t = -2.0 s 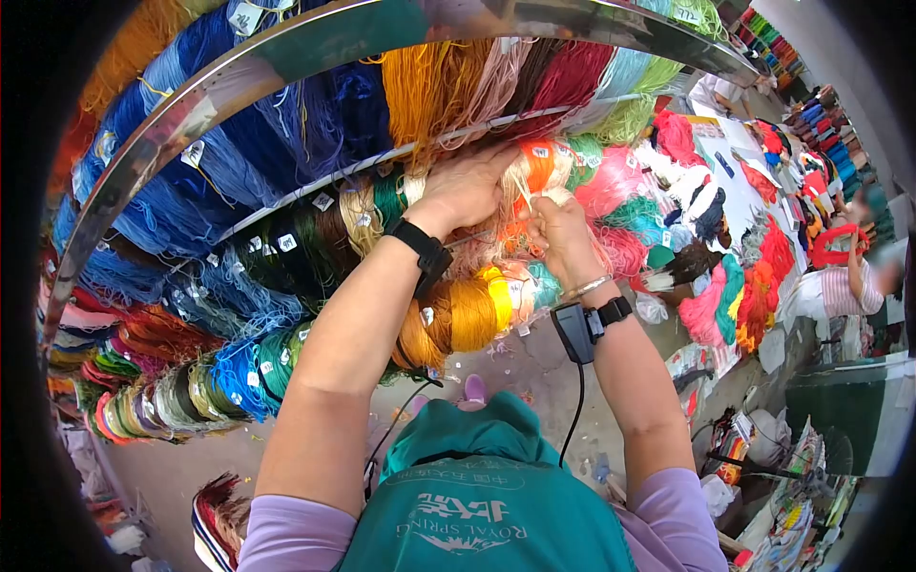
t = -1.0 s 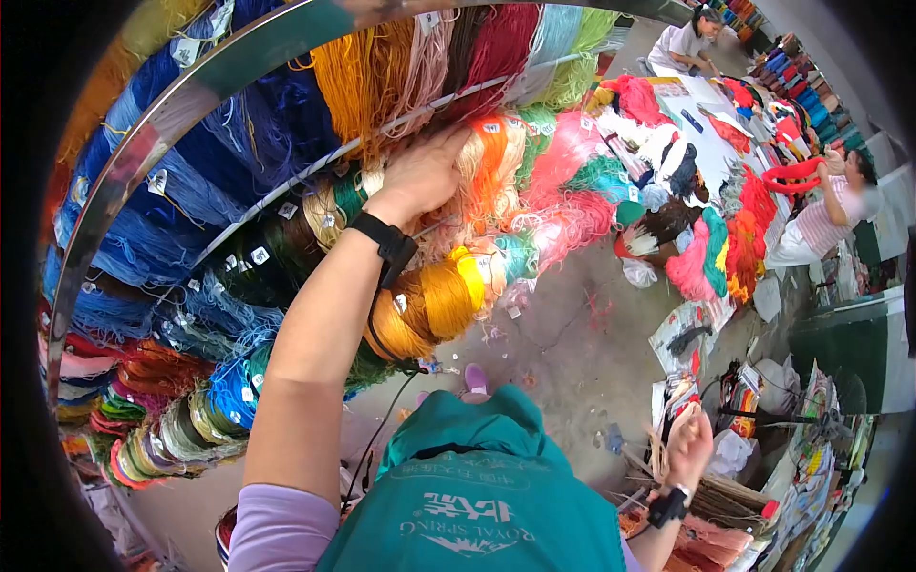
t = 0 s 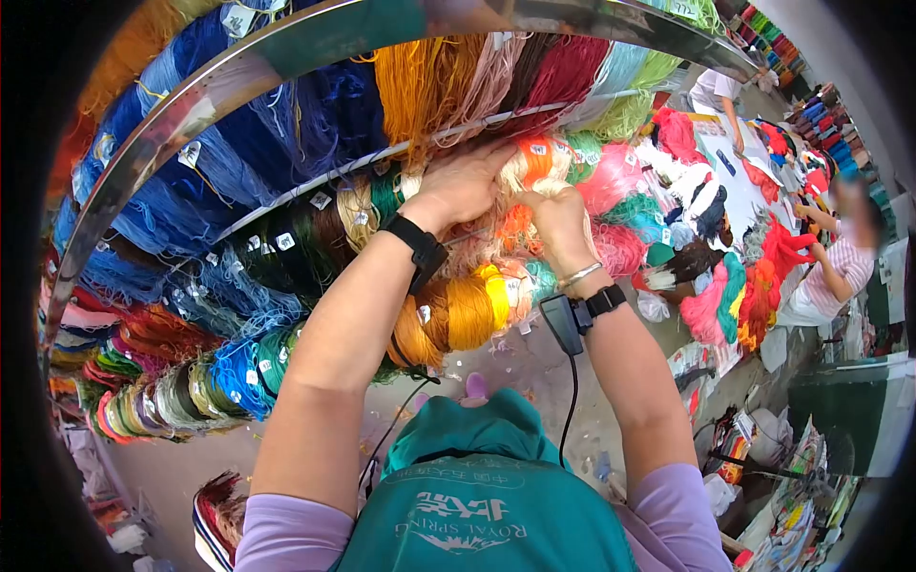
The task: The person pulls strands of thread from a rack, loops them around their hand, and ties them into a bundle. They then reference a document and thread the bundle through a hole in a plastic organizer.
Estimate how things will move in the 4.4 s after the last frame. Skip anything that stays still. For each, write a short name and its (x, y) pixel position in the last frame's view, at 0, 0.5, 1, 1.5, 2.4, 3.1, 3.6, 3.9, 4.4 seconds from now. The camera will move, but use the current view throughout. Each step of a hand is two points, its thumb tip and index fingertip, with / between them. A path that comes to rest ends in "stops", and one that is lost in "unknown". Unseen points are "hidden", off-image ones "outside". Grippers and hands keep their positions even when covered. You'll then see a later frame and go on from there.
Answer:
bundle of pale peach thread: (544, 192) (546, 196) (556, 215) (683, 447) (513, 446) (430, 533) outside outside outside
left hand: (491, 182)/(512, 145) (489, 182)/(512, 144) (491, 182)/(513, 145) (492, 183)/(513, 147) (493, 459)/(509, 461) (384, 562)/(395, 534) outside outside outside
right hand: (521, 193)/(524, 199) (528, 196)/(531, 201) (539, 230)/(533, 226) (737, 514)/(736, 515) (541, 454)/(530, 455) (490, 534)/(492, 535) outside outside outside

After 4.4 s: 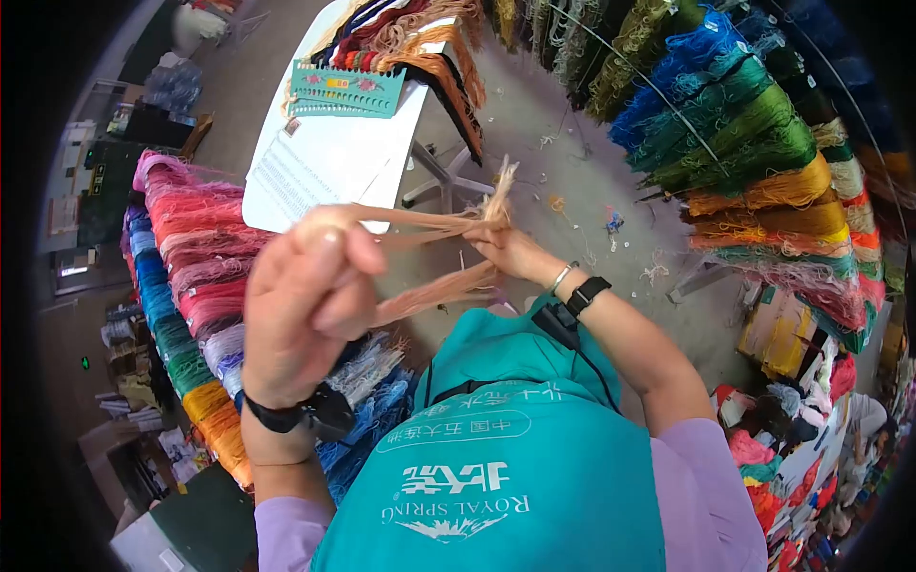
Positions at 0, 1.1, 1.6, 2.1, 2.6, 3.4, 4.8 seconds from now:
bundle of pale peach thread: (415, 222) (369, 199) (481, 147) (553, 172) (593, 200) (594, 173) (578, 167)
left hand: (323, 233)/(375, 258) (111, 144)/(99, 157) (380, 108)/(420, 103) (516, 131)/(552, 131) (540, 141)/(613, 156) (608, 167)/(612, 150) (612, 184)/(590, 141)
right hand: (474, 245)/(463, 232) (609, 255)/(587, 253) (643, 240)/(638, 238) (561, 213)/(546, 208) (621, 242)/(590, 232) (630, 191)/(621, 185) (629, 189)/(624, 190)

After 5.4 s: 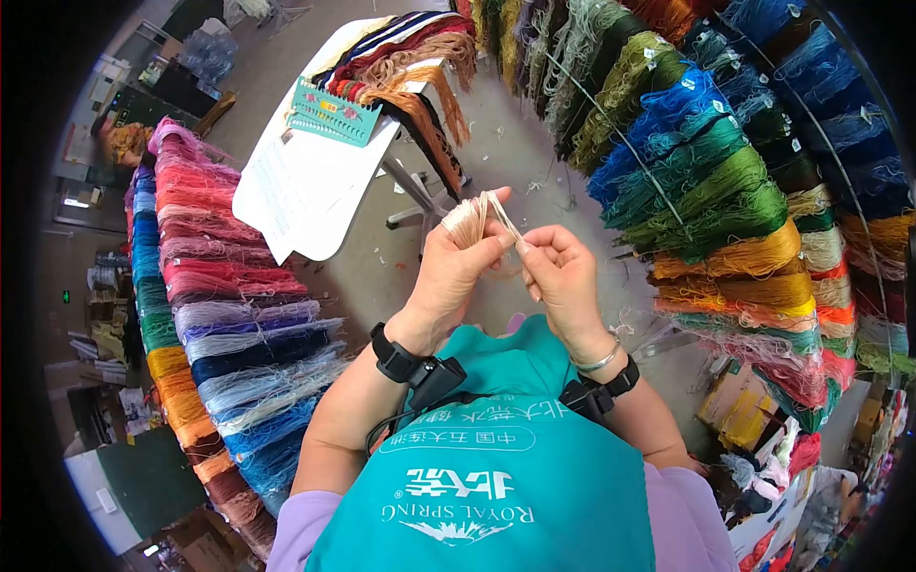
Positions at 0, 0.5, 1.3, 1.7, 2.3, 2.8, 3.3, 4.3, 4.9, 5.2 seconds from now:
bundle of pale peach thread: (481, 216) (480, 215) (481, 214) (477, 210) (484, 238) (495, 239) (498, 236) (499, 242) (497, 225) (497, 225)
left hand: (508, 239)/(503, 192) (499, 236)/(502, 195) (507, 229)/(504, 191) (504, 229)/(497, 187) (477, 211)/(515, 203) (488, 218)/(527, 211) (499, 225)/(526, 217) (493, 222)/(539, 220) (510, 239)/(521, 210) (506, 241)/(521, 208)
right hand: (522, 244)/(523, 244) (526, 241)/(524, 237) (533, 234)/(527, 233) (528, 234)/(523, 235) (537, 224)/(528, 228) (515, 237)/(511, 237) (522, 239)/(520, 239) (516, 244)/(515, 246) (526, 240)/(527, 241) (528, 240)/(530, 241)

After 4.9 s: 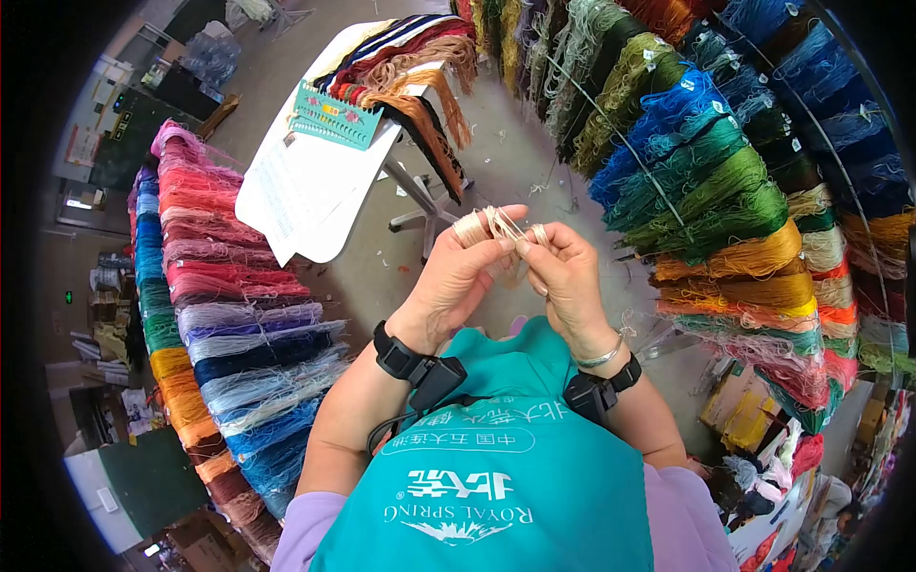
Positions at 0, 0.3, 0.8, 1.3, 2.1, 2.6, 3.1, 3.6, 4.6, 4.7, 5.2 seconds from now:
left hand: (509, 241)/(521, 212) (505, 243)/(520, 210) (508, 240)/(518, 209) (508, 236)/(516, 205) (483, 209)/(521, 206) (503, 224)/(518, 203) (507, 231)/(516, 203) (508, 233)/(516, 203) (510, 234)/(514, 196) (511, 235)/(515, 197) (498, 241)/(516, 221)
right hand: (525, 242)/(527, 243) (527, 241)/(529, 242) (525, 243)/(523, 245) (524, 238)/(525, 241) (512, 233)/(511, 225) (526, 231)/(523, 234) stops

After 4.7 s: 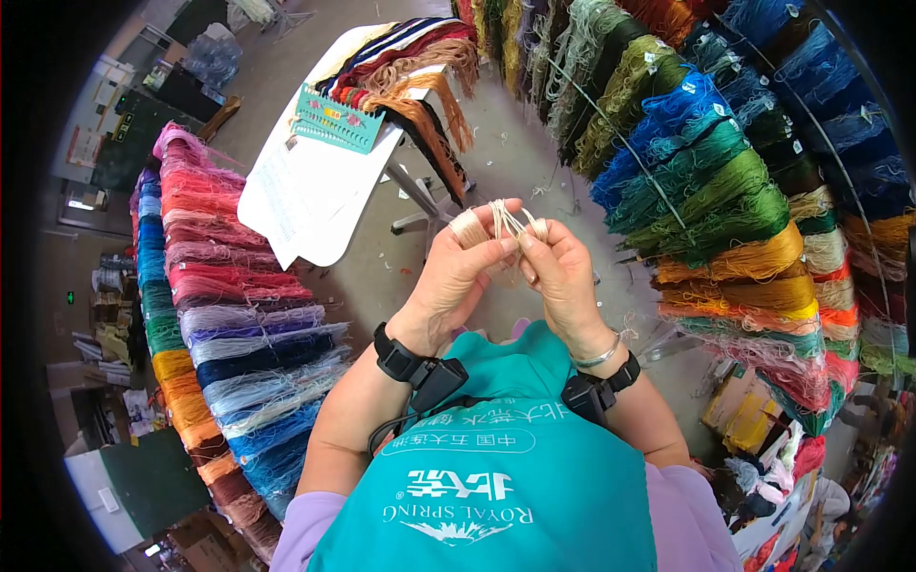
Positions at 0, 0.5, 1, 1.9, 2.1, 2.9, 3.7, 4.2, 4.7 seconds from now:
bundle of pale peach thread: (502, 223) (502, 228) (501, 243) (504, 240) (509, 240) (506, 245) (510, 243) stops
left hand: (512, 240)/(516, 202) (500, 247)/(518, 226) (485, 228)/(519, 221) (495, 231)/(525, 222) (499, 236)/(528, 225) (483, 223)/(535, 216) (487, 226)/(538, 218) (481, 225)/(531, 218) (497, 230)/(537, 225)
right hand: (526, 235)/(521, 238) (533, 230)/(523, 236) (527, 238)/(520, 235) (514, 246)/(516, 251) stops

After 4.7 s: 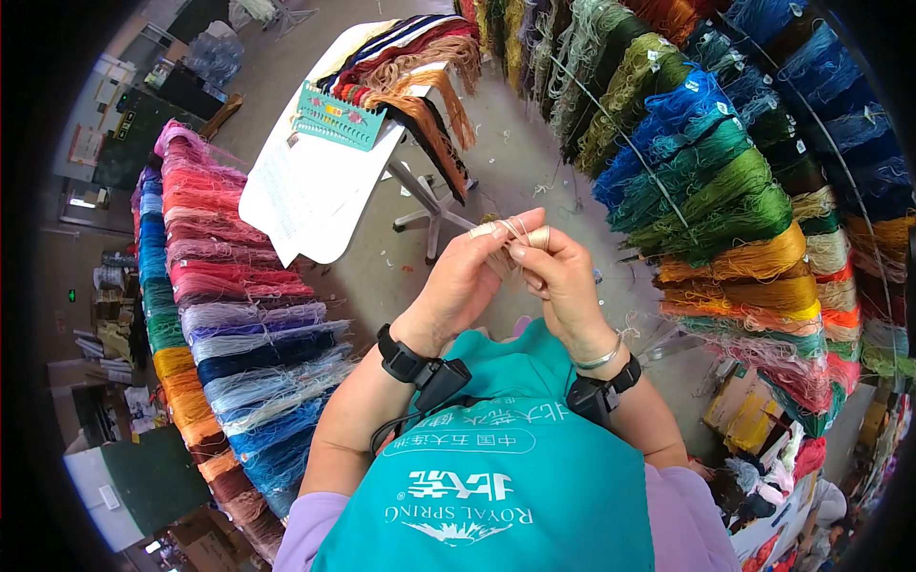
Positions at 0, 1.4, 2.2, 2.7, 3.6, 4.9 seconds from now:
left hand: (499, 227)/(538, 222) (495, 225)/(550, 224) (492, 225)/(544, 221) (488, 221)/(541, 217) (496, 227)/(536, 221) (503, 251)/(521, 217)

